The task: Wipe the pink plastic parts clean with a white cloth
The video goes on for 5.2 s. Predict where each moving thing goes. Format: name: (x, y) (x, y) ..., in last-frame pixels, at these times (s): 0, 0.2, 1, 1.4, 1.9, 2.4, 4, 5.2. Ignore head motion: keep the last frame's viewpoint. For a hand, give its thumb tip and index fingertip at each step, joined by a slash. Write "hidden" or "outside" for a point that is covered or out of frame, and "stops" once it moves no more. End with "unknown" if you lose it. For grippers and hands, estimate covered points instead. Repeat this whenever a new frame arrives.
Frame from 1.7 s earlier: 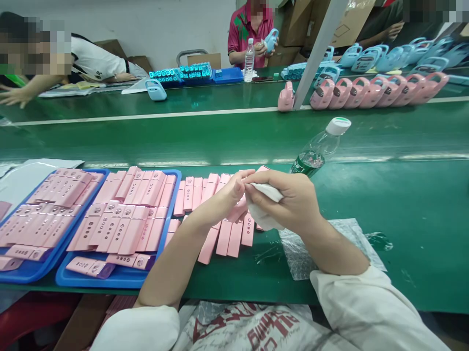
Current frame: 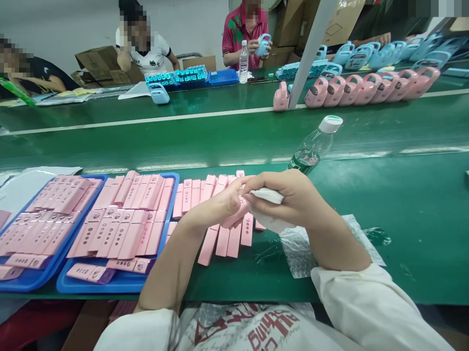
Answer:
white cloth: (268, 208) (271, 206) (275, 208) (276, 206) (306, 146) (226, 177) (237, 178) hidden
pink plastic stick casing: (236, 212) (239, 211) (241, 207) (242, 205) (233, 179) hidden (206, 179) hidden
right hand: (249, 198)/(244, 200) (252, 197)/(242, 192) (257, 202)/(248, 206) (256, 199)/(244, 196) (332, 117)/(323, 150) (229, 213)/(211, 192) (251, 182)/(225, 186) unknown

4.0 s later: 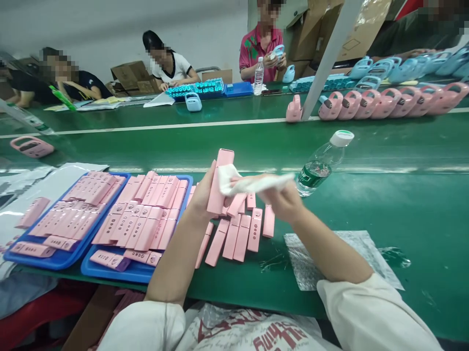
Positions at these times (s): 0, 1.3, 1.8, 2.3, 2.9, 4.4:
white cloth: (249, 182) hidden hidden (379, 129) (386, 117) (223, 198)
pink plastic stick casing: hidden hidden (151, 219) (199, 174) (235, 188) (223, 164)
left hand: (220, 161)/(236, 176) (177, 217)/(172, 215) (159, 221)/(151, 221) (193, 172)/(204, 173) (240, 184)/(244, 183) (220, 157)/(235, 174)

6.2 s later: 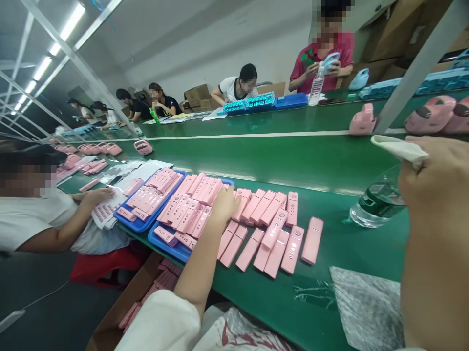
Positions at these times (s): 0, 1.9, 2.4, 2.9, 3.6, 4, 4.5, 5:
white cloth: (401, 149) outside outside (397, 162) (396, 155) (397, 155) (394, 155) (423, 158)
clear bottle with green label: (381, 199) (416, 177) (392, 186) (360, 192) (374, 190) (377, 189) (372, 188) (368, 183)
pink plastic stick casing: hidden (219, 171) (232, 172) (237, 176) (315, 276) (305, 251) (293, 217) (278, 179)
left hand: (238, 196)/(234, 189) (214, 162)/(239, 166) (225, 159)/(250, 159) (231, 166)/(255, 166) (295, 274)/(318, 268) (313, 324)/(329, 324) (331, 344)/(343, 336) (278, 184)/(284, 173)
right hand: (410, 153)/(391, 149) (445, 142)/(438, 163) outside (395, 158)/(398, 147) (403, 156)/(393, 141) (400, 155)/(397, 140) (398, 154)/(394, 139) (428, 156)/(406, 153)

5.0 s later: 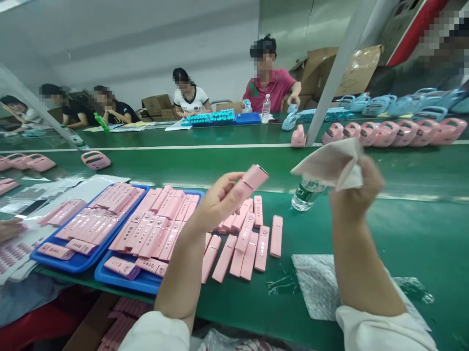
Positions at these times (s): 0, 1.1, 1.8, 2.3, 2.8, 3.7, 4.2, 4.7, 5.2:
white cloth: (331, 165) (256, 185) (278, 176) (262, 175) (254, 189) (316, 163) (315, 164) (314, 166) (313, 168)
pink plastic stick casing: (245, 186) hidden (249, 185) (245, 182) (242, 180) (261, 229) stops
pink plastic stick casing: hidden hidden hidden hidden hidden hidden (181, 200) (204, 182) (228, 188)
left hand: (245, 191)/(249, 181) (223, 176)/(258, 177) (252, 181)/(253, 186) (245, 176)/(265, 200) (247, 181)/(248, 184) (213, 199)/(208, 191) (188, 192)/(184, 194) (209, 184)/(215, 175) (231, 192)/(233, 186)
right hand: (333, 163)/(323, 161) (257, 202)/(245, 187) (290, 170)/(281, 167) (259, 199)/(255, 176) (265, 191)/(253, 193) (312, 165)/(315, 157) unknown

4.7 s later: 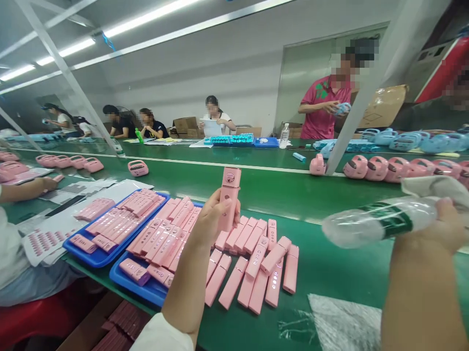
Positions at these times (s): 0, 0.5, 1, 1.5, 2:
white cloth: (336, 197) (335, 198) (343, 180) (256, 216) (259, 201)
clear bottle with green label: (330, 224) (332, 225) (328, 214) stops
pink plastic stick casing: (229, 198) (250, 206) (253, 208) (263, 200) (254, 225)
left hand: (234, 200)/(238, 192) (253, 211)/(254, 205) (241, 191)/(264, 206) (236, 191)/(271, 204) (234, 189)/(273, 200)

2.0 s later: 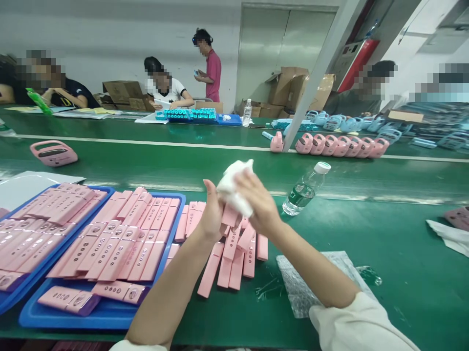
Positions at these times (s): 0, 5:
left hand: (204, 174)/(248, 181) (190, 173)/(220, 176)

